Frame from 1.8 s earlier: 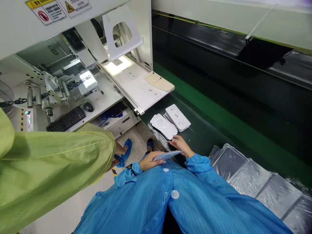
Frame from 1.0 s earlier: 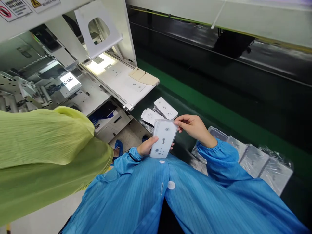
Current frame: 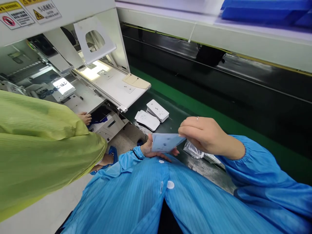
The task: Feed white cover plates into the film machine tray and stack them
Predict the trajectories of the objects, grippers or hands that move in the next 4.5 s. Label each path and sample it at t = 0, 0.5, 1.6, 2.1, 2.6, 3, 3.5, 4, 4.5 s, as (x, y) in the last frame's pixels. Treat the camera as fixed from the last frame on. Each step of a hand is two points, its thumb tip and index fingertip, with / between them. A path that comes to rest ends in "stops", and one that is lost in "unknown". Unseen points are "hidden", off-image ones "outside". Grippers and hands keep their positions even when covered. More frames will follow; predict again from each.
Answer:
clear plastic bag: (167, 142) (173, 144) (190, 135) (203, 118) (198, 143) (199, 134) (236, 125) (258, 137) (212, 200)
bunch of white cover plates: (166, 143) (170, 145) (181, 138) (187, 132) (186, 135) (185, 139) (190, 138) (179, 136) (191, 145)
right hand: (183, 131)/(179, 137) (194, 135)/(192, 140) (220, 120)/(221, 128) (242, 91)/(246, 99) (205, 124)/(200, 130) (216, 119)/(214, 128) (281, 106)/(272, 118) (294, 117)/(285, 125) (220, 203)/(220, 208)

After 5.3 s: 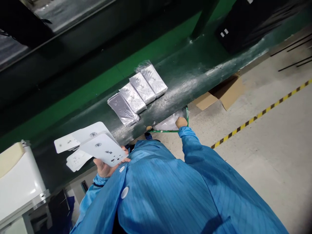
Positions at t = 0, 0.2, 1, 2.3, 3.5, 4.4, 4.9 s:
bunch of white cover plates: (101, 147) (106, 145) (77, 177) (32, 199) (31, 209) stops
white cover plate: hidden hidden hidden (22, 193) outside outside outside
left hand: (95, 157)/(118, 144) (95, 159)/(120, 145) (80, 190)/(90, 169) (22, 200)/(33, 185) (17, 212)/(35, 196) (19, 211)/(37, 194) (20, 211)/(37, 194)

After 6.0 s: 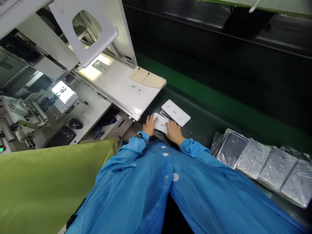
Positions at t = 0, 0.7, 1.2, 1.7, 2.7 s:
left hand: (155, 136)/(158, 118) (156, 122)/(162, 116) (157, 123)/(165, 118) (156, 124)/(165, 117) (158, 128)/(156, 113)
right hand: (167, 134)/(166, 125) (168, 133)/(166, 124) (167, 132)/(166, 125) (168, 133)/(167, 125) (173, 135)/(174, 127)

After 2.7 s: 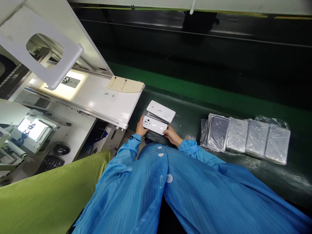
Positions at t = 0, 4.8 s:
left hand: (149, 130)/(143, 115) (167, 135)/(164, 128)
right hand: (164, 133)/(162, 125) (201, 113)/(192, 117)

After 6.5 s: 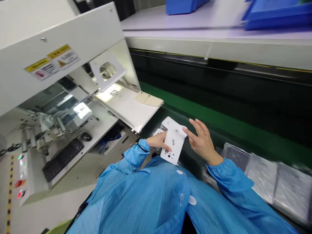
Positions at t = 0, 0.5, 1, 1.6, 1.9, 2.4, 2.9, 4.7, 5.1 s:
white cover plate: (174, 142) (139, 132) (140, 112) (137, 107) (136, 106) (134, 104) (123, 100) stops
left hand: (171, 152)/(175, 139) (137, 128)/(143, 125) (123, 136)/(128, 136) (129, 132)/(135, 132) (129, 133)/(135, 132) (130, 133)/(135, 133) (138, 134)/(144, 135) unknown
right hand: (191, 135)/(181, 129) (158, 134)/(150, 134) (141, 117)/(139, 113) (135, 119)/(138, 112) unknown

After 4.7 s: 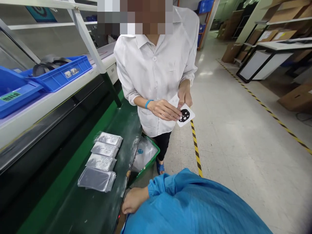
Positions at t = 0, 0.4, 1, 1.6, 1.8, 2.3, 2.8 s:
right hand: (124, 215)/(128, 214) (125, 221)/(128, 220) outside outside outside outside outside

